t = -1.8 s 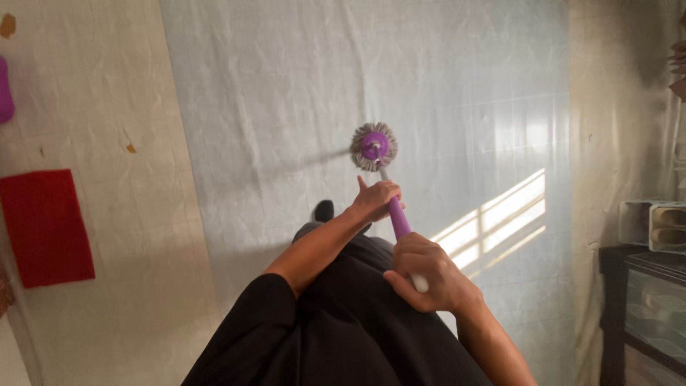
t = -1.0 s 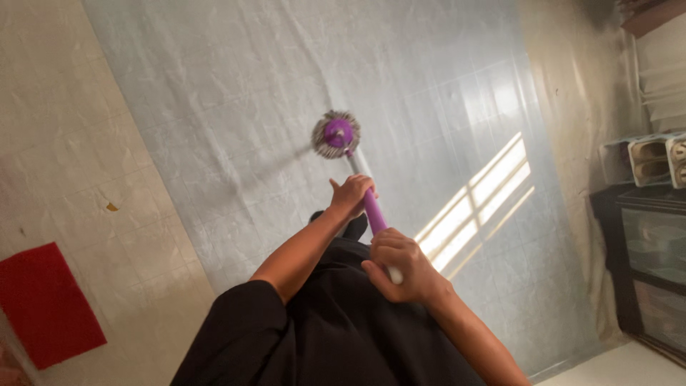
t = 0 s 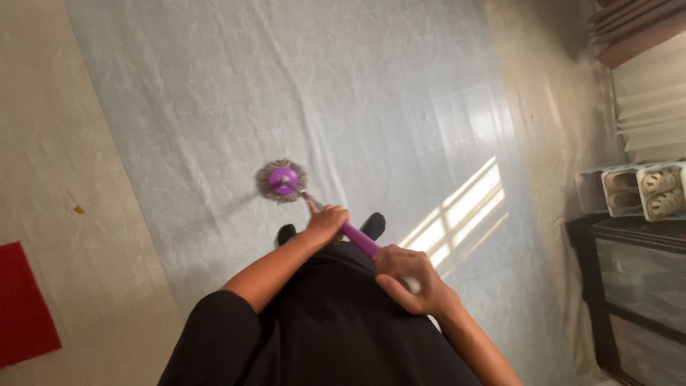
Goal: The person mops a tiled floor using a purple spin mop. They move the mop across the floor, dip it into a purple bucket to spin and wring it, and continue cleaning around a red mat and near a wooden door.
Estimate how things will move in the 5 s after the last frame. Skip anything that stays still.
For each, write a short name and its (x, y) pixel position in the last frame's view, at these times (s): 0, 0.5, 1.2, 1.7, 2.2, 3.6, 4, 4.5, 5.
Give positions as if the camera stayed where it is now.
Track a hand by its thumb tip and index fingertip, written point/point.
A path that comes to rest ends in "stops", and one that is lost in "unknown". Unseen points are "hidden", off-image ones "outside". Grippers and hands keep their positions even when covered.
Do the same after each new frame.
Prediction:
purple spin mop: (350, 232) (432, 202) (433, 180) (439, 195) (436, 192) (556, 163) (514, 182) (569, 174) (613, 144)
left hand: (344, 230)/(344, 225) (427, 207)/(417, 201) (422, 186)/(416, 180) (432, 203)/(424, 197) (423, 205)/(414, 197) (525, 175)/(516, 172) (476, 195)/(466, 188) (519, 188)/(522, 180) (557, 156)/(550, 149)
right hand: (382, 278)/(387, 285) (457, 264)/(473, 265) (462, 237)/(474, 239) (451, 245)/(467, 253) (470, 243)/(485, 248) (620, 198)/(642, 202) (608, 217)/(613, 217) (666, 207)/(673, 211) outside

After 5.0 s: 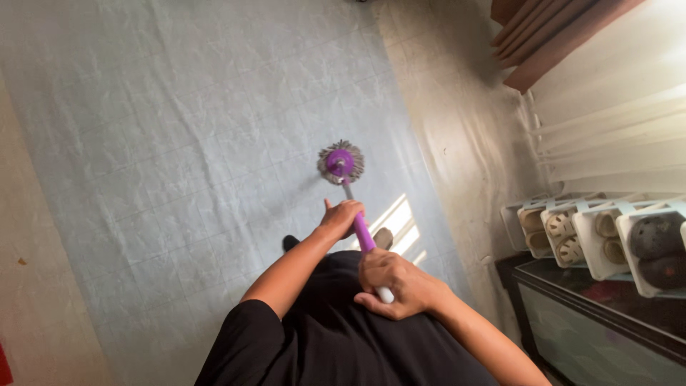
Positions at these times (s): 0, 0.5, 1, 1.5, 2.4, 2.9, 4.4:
purple spin mop: (360, 225) (329, 194) (372, 203) (352, 185) (445, 174) (547, 150) (594, 190)
left hand: (365, 222)/(359, 215) (324, 192)/(326, 187) (385, 210)/(382, 202) (367, 191)/(363, 188) (430, 188)/(425, 186) (523, 167)/(514, 162) (567, 210)/(561, 203)
right hand: (360, 300)/(377, 295) (338, 239)/(348, 242) (339, 260)/(360, 262) (327, 229)/(339, 232) (485, 199)/(505, 205) (608, 176)/(632, 180) (635, 219)/(657, 223)

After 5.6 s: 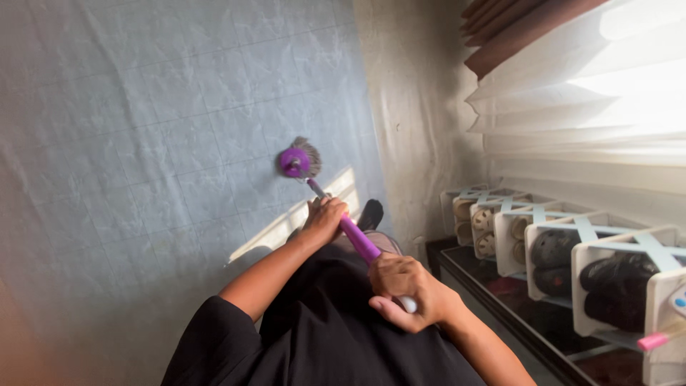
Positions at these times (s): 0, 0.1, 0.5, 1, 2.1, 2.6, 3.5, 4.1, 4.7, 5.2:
purple spin mop: (348, 226) (360, 228) (406, 238) (405, 251) (292, 258) (285, 270) (331, 268) (187, 301) (197, 287) (208, 279)
left hand: (353, 219)/(345, 215) (363, 219)/(353, 218) (412, 225)/(400, 220) (412, 237)/(399, 233) (330, 238)/(322, 234) (313, 239)/(307, 244) (346, 240)/(343, 242) (231, 269)/(227, 268) (247, 256)/(246, 257) (253, 247)/(251, 247)
right hand: (375, 302)/(390, 304) (389, 304)/(407, 306) (449, 337)/(468, 329) (437, 342)/(450, 340) (243, 370)/(260, 369) (262, 380)/(286, 374) (335, 369)/(349, 364) outside outside outside

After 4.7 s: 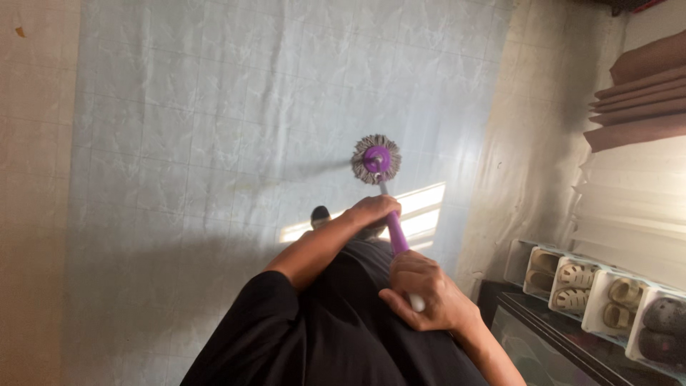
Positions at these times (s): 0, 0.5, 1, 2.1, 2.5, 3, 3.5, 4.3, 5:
purple spin mop: (393, 223) (409, 219) (370, 235) (280, 207) (276, 226) (287, 217) (199, 228) (179, 205) (167, 222)
left hand: (395, 219)/(393, 219) (405, 212)/(403, 212) (370, 221)/(363, 222) (305, 204)/(303, 203) (301, 220)/(298, 218) (311, 201)/(305, 209) (246, 220)/(241, 219) (232, 204)/(232, 204) (225, 222)/(223, 219)
right hand: (384, 294)/(399, 297) (417, 289)/(433, 294) (408, 314)/(426, 308) (227, 271)/(241, 282) (232, 309)/(258, 307) (275, 281)/(291, 292) (114, 305)/(145, 306) (75, 274)/(90, 282) (58, 299)/(85, 300)

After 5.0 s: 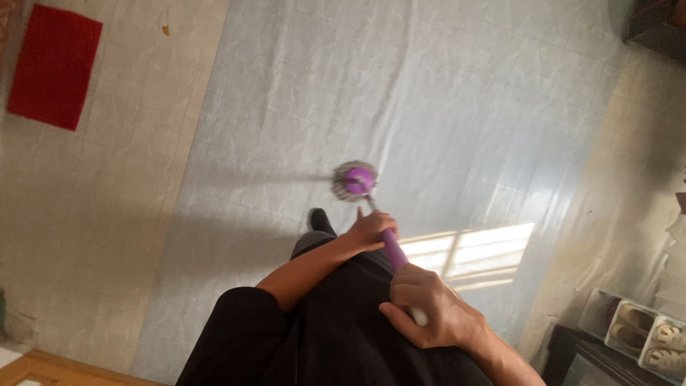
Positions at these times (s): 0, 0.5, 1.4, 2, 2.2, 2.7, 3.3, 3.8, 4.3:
purple spin mop: (389, 239) (327, 196) (286, 187) (345, 218) (320, 200) (200, 148) (160, 152) (190, 175) (172, 168)
left hand: (398, 240)/(393, 236) (338, 202)/(337, 195) (304, 201)/(305, 198) (359, 224)/(360, 225) (339, 206)/(345, 206) (235, 167)/(238, 160) (210, 172)/(209, 166) (233, 194)/(236, 189) (222, 185)/(222, 181)
right hand: (384, 306)/(409, 312) (317, 259)/(336, 263) (244, 233)/(264, 243) (296, 253)/(306, 264) (258, 237)/(272, 247) (111, 182)/(126, 194) (44, 191)/(63, 197) (86, 202)/(102, 216) (62, 209)/(83, 213)

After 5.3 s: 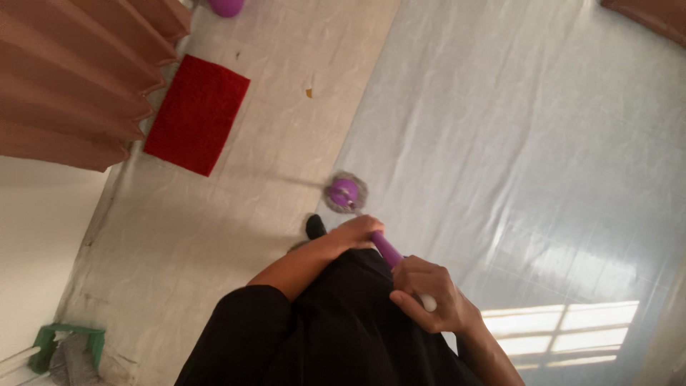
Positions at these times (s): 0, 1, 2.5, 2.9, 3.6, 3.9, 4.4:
purple spin mop: (379, 240) (291, 183) (242, 107) (238, 61) (205, 67) (229, 43) outside
left hand: (378, 241)/(378, 237) (311, 197)/(310, 189) (272, 124)/(266, 128) (273, 89)/(270, 91) (251, 100)/(244, 102) (269, 76)/(268, 77) outside
right hand: (392, 296)/(410, 303) (261, 233)/(277, 235) (233, 111)/(248, 102) (205, 54)/(223, 44) (152, 33)/(174, 25) (179, 5)/outside outside

